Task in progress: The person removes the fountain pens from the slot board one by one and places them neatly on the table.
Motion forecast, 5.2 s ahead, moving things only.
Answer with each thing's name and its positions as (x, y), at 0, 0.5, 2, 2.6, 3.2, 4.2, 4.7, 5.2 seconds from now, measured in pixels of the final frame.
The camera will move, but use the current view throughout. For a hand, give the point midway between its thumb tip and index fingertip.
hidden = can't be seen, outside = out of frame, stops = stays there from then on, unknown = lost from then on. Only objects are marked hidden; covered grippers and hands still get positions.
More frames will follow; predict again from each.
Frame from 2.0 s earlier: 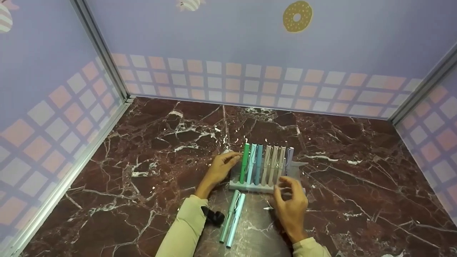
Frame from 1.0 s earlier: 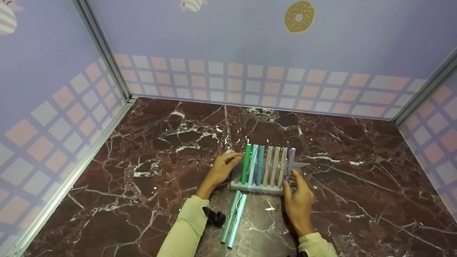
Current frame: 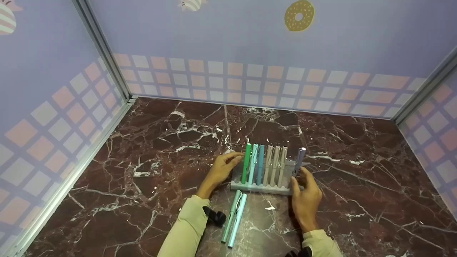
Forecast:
purple fountain pen: (298, 166) (308, 167) (320, 179) (319, 189) (309, 188) (269, 183) (261, 183) (260, 189)
right hand: (294, 170) (303, 170) (316, 182) (313, 192) (304, 190) (264, 187) (257, 187) (255, 193)

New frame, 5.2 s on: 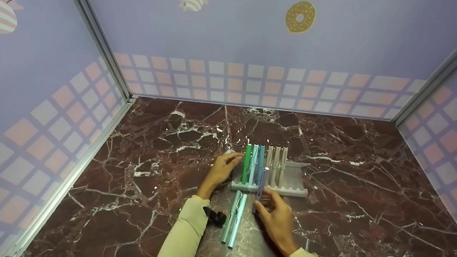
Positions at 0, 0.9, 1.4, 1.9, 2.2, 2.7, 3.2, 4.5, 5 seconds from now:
purple fountain pen: (261, 189) (253, 217) (252, 219) (245, 217) stops
beige fountain pen: (283, 167) (283, 167) (283, 167) (283, 167) (283, 167) (283, 167) (283, 167) (286, 168) (297, 167)
right hand: (255, 193) (248, 221) (247, 222) (246, 221) (246, 221) (259, 199) (280, 179) (279, 176) (290, 172)

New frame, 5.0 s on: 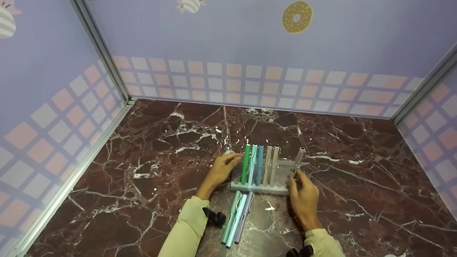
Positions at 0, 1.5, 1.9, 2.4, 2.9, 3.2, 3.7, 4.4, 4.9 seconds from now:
beige fountain pen: (296, 166) (320, 178) (319, 185) (316, 192) (307, 191) (294, 188) (271, 184) (272, 194) (267, 219)
right hand: (289, 172) (311, 184) (309, 191) (307, 198) (299, 197) (286, 195) (265, 190) (263, 202) (258, 226)

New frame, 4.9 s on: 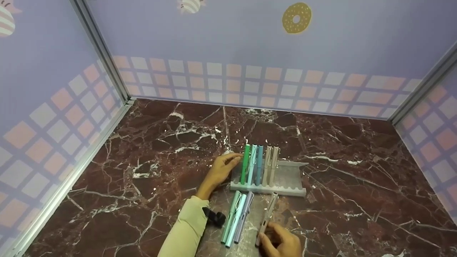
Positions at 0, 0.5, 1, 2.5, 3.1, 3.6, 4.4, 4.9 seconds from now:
beige fountain pen: (266, 219) (265, 222) (253, 220) stops
beige fountain pen: (274, 166) (274, 166) (274, 166) (274, 166) (274, 166) (276, 170) (314, 173) (323, 177)
right hand: (258, 226) (257, 227) (257, 225) (272, 178) (268, 175) (270, 176) (308, 174) (314, 180)

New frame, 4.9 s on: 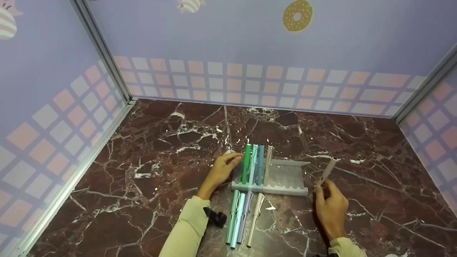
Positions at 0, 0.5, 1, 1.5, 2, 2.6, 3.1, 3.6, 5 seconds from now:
beige fountain pen: (324, 177) (321, 193) (318, 190) (290, 188) (283, 189) (276, 215) (270, 224) (264, 224) (260, 221)
right hand: (316, 180) (311, 197) (308, 196) (283, 194) (275, 196) (265, 220) (262, 234) (259, 231) (263, 210)

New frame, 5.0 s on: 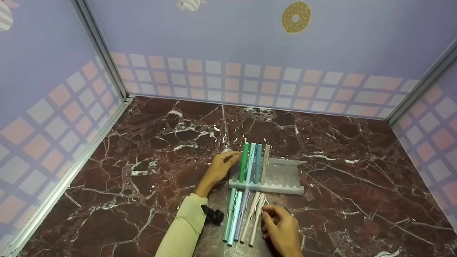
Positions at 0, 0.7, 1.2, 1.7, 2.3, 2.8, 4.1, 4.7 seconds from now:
beige fountain pen: (265, 164) (265, 164) (265, 164) (266, 164) (266, 167) (281, 168) (313, 184) (311, 188)
right hand: (260, 208) (265, 183) (262, 168) (262, 169) (265, 168) (278, 168) (309, 186) (307, 190)

